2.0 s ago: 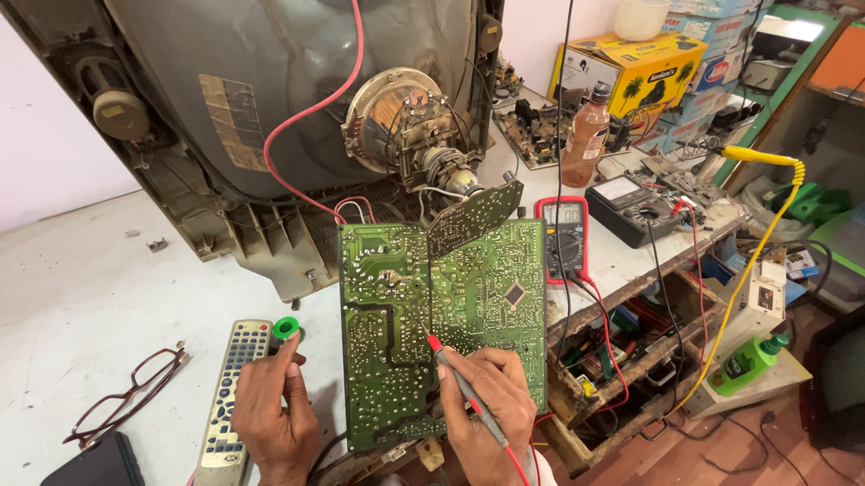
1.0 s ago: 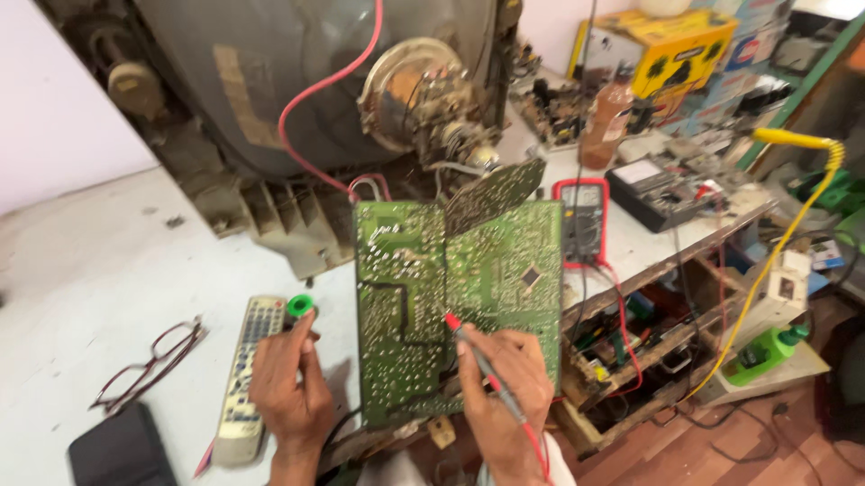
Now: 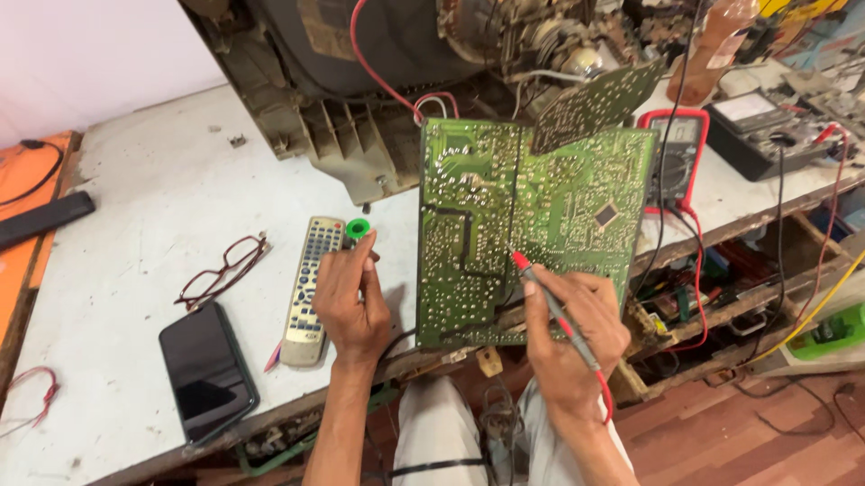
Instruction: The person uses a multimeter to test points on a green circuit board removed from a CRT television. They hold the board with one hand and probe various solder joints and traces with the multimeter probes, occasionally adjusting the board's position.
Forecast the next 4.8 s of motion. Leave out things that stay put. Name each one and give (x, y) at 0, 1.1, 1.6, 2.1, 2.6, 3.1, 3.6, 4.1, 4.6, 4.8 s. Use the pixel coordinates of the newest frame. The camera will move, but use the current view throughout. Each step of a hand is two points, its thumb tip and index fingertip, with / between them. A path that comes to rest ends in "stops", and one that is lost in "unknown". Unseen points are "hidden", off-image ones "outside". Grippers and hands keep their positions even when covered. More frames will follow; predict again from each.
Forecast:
green circuit board: (527, 232) (527, 232) (527, 232) (527, 232) (527, 232) (527, 232) (534, 236) (553, 237) (588, 283) (594, 292)
red and grey multimeter probe: (556, 309) (639, 433) (620, 422) (528, 388) (549, 448) (541, 440) (650, 381) (735, 398) outside outside
tan power plug with black cord: (489, 360) (489, 360) (489, 360) (494, 364) (507, 431) (495, 419) hidden hidden hidden hidden
left hand: (365, 257)/(371, 232) (461, 366)/(395, 348) (463, 369)/(394, 348) (446, 378)/(396, 344) (493, 424)/(495, 400) (493, 419)/(484, 399) (425, 365)/(413, 339) (419, 359)/(410, 333) (433, 424)/(405, 381) (437, 433)/(411, 394)
right hand: (533, 285)/(541, 268) (607, 410)/(628, 398) (590, 394)/(604, 387) (505, 367)/(495, 369) (527, 414)/(504, 442) (516, 418)/(514, 417) (627, 354)/(644, 327) (677, 355)/(690, 338) (864, 387)/(864, 361) outside

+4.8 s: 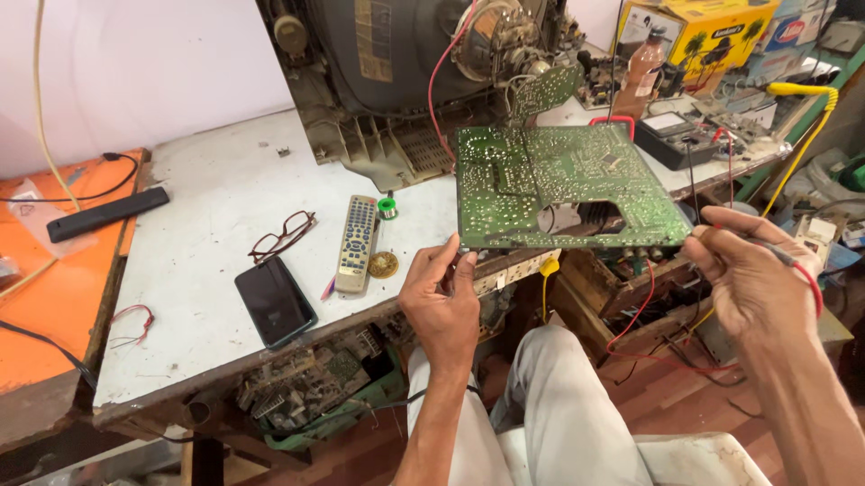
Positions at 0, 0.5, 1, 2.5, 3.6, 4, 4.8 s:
green circuit board: (557, 185) (554, 187) (533, 192) (522, 191) stops
red and grey multimeter probe: (770, 247) (738, 261) (653, 290) (610, 289) (515, 390) (565, 336) (516, 324)
tan power plug with black cord: hidden hidden hidden (464, 350) (490, 339) (485, 321) (490, 308)
left hand: (472, 254)/(457, 229) (467, 253)/(458, 235) (450, 269)/(444, 250) (470, 342)/(467, 352) (479, 342)/(493, 352) (501, 364)/(485, 351) (490, 337)/(473, 323)
right hand: (714, 225)/(713, 214) (688, 242)/(688, 231) (616, 270)/(624, 258) (595, 264)/(597, 259) (508, 417)/(499, 396) (532, 352)/(534, 338) (494, 314)/(487, 321)

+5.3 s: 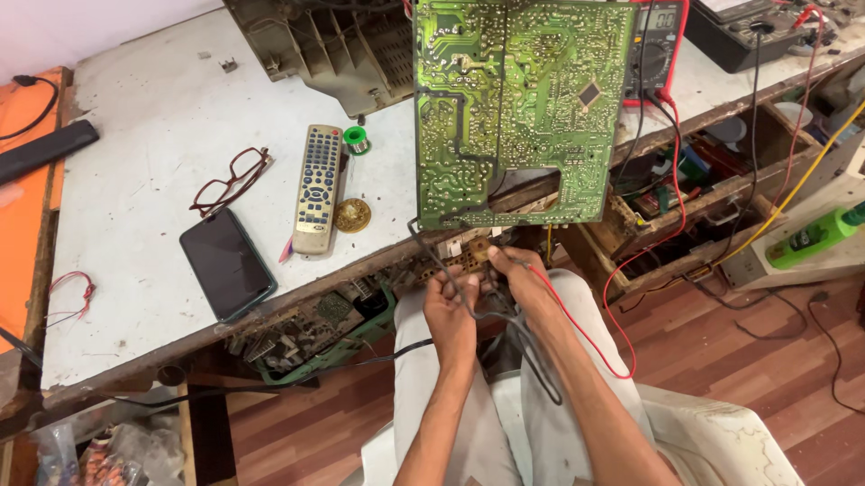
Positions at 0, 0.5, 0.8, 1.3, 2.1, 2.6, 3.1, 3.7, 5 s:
green circuit board: (518, 116) (518, 116) (518, 116) (518, 116) (525, 121) (540, 119) (537, 124) (521, 123) (527, 122)
red and grey multimeter probe: (519, 262) (531, 277) (605, 277) (619, 267) (629, 249) (680, 254) (651, 254) (626, 261) (624, 257)
left hand: (472, 278)/(463, 270) (454, 258)/(463, 275) (453, 254)/(463, 278) (423, 283)/(418, 283) (422, 241)/(416, 235) (419, 241)/(417, 234) (413, 237)/(419, 230) (396, 230)/(399, 225) (404, 223)/(406, 223)
right hand: (493, 250)/(485, 268) (513, 254)/(503, 263) (583, 256)/(583, 251) (585, 247)/(618, 223) (594, 231)/(613, 209) (630, 237)/(646, 213) (606, 238)/(623, 216) (589, 241)/(603, 222) (584, 240)/(601, 222)

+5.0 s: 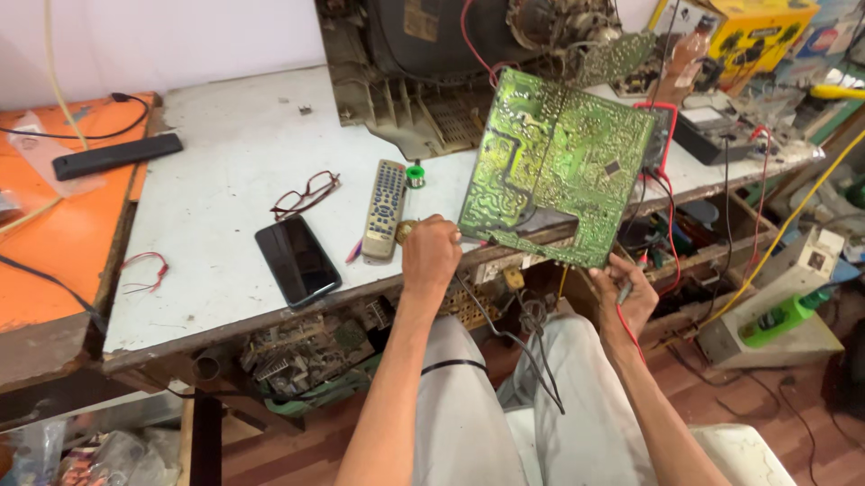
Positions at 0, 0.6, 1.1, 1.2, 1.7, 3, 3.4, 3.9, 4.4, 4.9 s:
red and grey multimeter probe: (627, 288) (621, 289) (618, 295) (620, 294) (624, 292) (544, 304) (536, 301) (553, 315) (602, 282) (604, 240)
silver remote control: (384, 211) (384, 211) (384, 211) (384, 211) (384, 202) (505, 358) (500, 360) (479, 343) (359, 207) (362, 192)
left hand: (454, 236)/(455, 237) (457, 240)/(455, 234) (457, 247)/(456, 238) (455, 246)/(452, 237) (395, 224)/(375, 208) (539, 385)/(491, 351) (535, 383)/(494, 361) (509, 365)/(468, 332) (382, 224)/(344, 212) (364, 208)/(348, 196)
right hand: (594, 271)/(608, 258) (587, 269)/(609, 247) (589, 274)/(613, 253) (590, 275)/(617, 253) (594, 272)/(623, 253) (512, 291)/(491, 295) (502, 293)/(483, 298) (525, 298)/(507, 297) (603, 259)/(581, 240) (590, 222)/(590, 208)

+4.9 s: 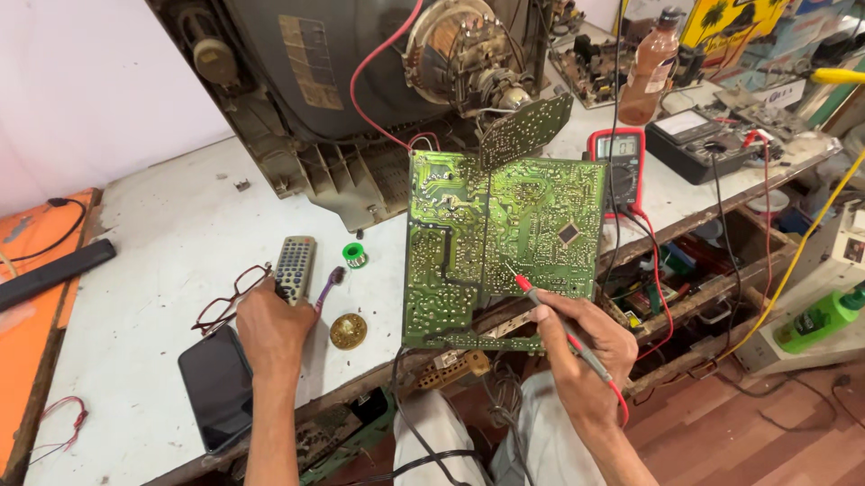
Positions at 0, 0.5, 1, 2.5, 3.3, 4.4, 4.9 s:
red and grey multimeter probe: (565, 331) (536, 317) (530, 292) (519, 293) stops
silver remote control: (288, 286) (291, 274) (291, 263) (298, 256) stops
left hand: (299, 299)/(279, 287) (289, 287)/(288, 271) (291, 279)/(295, 257) (387, 201)/(385, 159) (379, 204)/(374, 164) (388, 208)/(385, 172) (392, 210)/(387, 174)
right hand: (545, 309)/(544, 289) (517, 298)/(520, 283) (511, 276)/(513, 261) (503, 281)/(508, 261) stops

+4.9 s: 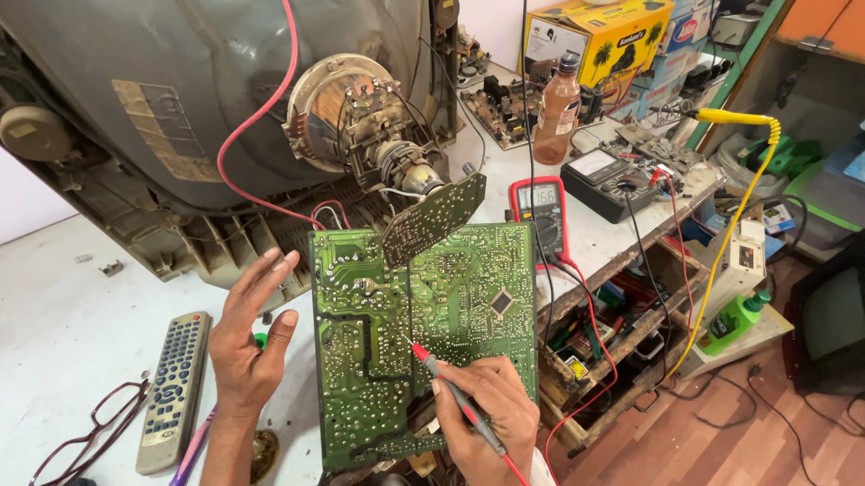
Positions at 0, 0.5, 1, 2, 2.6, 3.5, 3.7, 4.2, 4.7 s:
left hand: (297, 309)/(285, 266) (306, 308)/(295, 264) (313, 307)/(300, 265) stops
right hand: (437, 382)/(442, 360) (439, 379)/(442, 360) (440, 379)/(443, 358) (436, 392)/(439, 374) stops

